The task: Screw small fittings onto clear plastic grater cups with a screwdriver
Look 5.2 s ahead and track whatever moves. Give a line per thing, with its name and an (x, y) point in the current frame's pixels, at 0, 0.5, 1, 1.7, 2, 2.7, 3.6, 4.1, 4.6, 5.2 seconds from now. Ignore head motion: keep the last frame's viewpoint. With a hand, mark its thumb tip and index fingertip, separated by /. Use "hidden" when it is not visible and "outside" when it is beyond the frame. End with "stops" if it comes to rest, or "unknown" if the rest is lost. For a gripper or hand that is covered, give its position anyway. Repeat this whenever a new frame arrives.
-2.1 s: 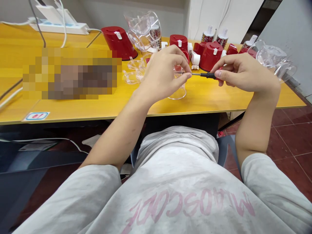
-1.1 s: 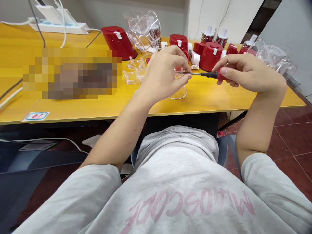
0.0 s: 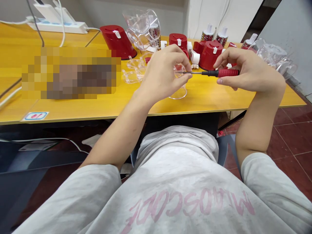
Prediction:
right hand: (211, 86)/(215, 71) (211, 85)/(218, 68) (209, 85)/(215, 72) (210, 81)/(215, 73) (211, 82)/(217, 69) (210, 78)/(219, 66) (210, 82)/(218, 64) (209, 80)/(219, 63) (208, 79)/(216, 68) (208, 79)/(217, 64)

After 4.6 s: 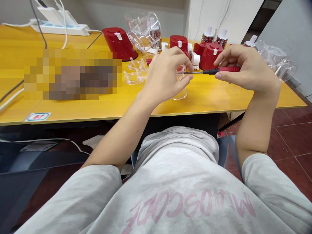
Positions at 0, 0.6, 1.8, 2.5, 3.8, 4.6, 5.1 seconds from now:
right hand: (208, 80)/(216, 70) (209, 80)/(218, 65) (211, 82)/(218, 64) (211, 86)/(219, 63) (210, 85)/(218, 66) (211, 87)/(217, 66) (210, 87)/(216, 71)

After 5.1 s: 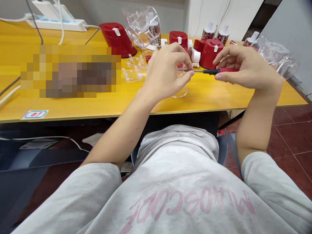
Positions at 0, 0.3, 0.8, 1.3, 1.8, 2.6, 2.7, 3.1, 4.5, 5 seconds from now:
left hand: (195, 74)/(195, 74) (193, 73)/(195, 75) (192, 73)/(195, 74) (193, 74)/(192, 75) (194, 74)/(195, 74) (194, 74)/(197, 73) (194, 74)/(197, 73) (195, 75)/(197, 74) (194, 74)/(199, 74) (195, 74)/(205, 69)
right hand: (211, 84)/(217, 68) (210, 72)/(217, 66) (211, 80)/(217, 66) (210, 78)/(218, 62) (213, 79)/(219, 61) (211, 83)/(219, 65) (212, 83)/(218, 66) (210, 82)/(217, 65) (212, 75)/(219, 66) (212, 79)/(225, 63)

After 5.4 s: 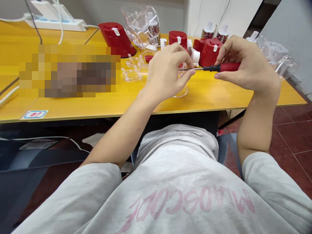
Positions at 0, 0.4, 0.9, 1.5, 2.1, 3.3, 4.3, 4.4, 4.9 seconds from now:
left hand: (196, 70)/(203, 68) (194, 76)/(200, 71) (193, 78)/(207, 65) (196, 73)/(203, 70) (196, 73)/(204, 67) (187, 85)/(191, 59) (186, 84)/(193, 60) (186, 84)/(194, 58) (190, 85)/(194, 59)
right hand: (209, 81)/(219, 64) (212, 77)/(217, 67) (205, 74)/(217, 77) (211, 81)/(216, 70) (209, 81)/(217, 64) (208, 79)/(215, 67) (202, 76)/(208, 74) (203, 75)/(208, 74) (204, 77)/(203, 68)

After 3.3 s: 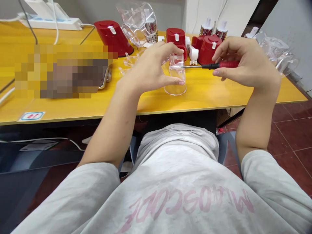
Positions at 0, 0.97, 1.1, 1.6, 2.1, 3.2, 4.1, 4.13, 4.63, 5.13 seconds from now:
red and black screwdriver: (214, 66) (212, 67) (214, 66) (215, 64) (216, 66) (216, 64) (223, 57) (224, 56) (229, 42) (236, 27)
clear plastic grater cup: (175, 73) (175, 74) (176, 73) (176, 73) (177, 73) (177, 73) (181, 71) (182, 71) (210, 70) (215, 77)
left hand: (185, 84)/(189, 56) (184, 83)/(191, 58) (185, 83)/(192, 56) (189, 83)/(192, 57) (192, 81)/(193, 54) (190, 83)/(193, 55) (186, 86)/(182, 50) (187, 86)/(183, 50) (204, 82)/(201, 43) (212, 94)/(202, 49)
right hand: (207, 77)/(214, 65) (200, 74)/(207, 72) (202, 73)/(206, 72) (203, 75)/(202, 66) (206, 76)/(214, 72) (202, 75)/(206, 70) (219, 72)/(226, 41) (219, 69)/(229, 35) unknown

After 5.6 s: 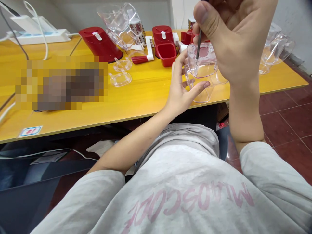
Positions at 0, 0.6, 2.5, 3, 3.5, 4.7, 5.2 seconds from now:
red and black screwdriver: (201, 23) (201, 11) (207, 6) (208, 6) hidden (208, 3) (206, 3)
right hand: outside (183, 8)/outside (189, 39)/outside (197, 33)/outside unknown

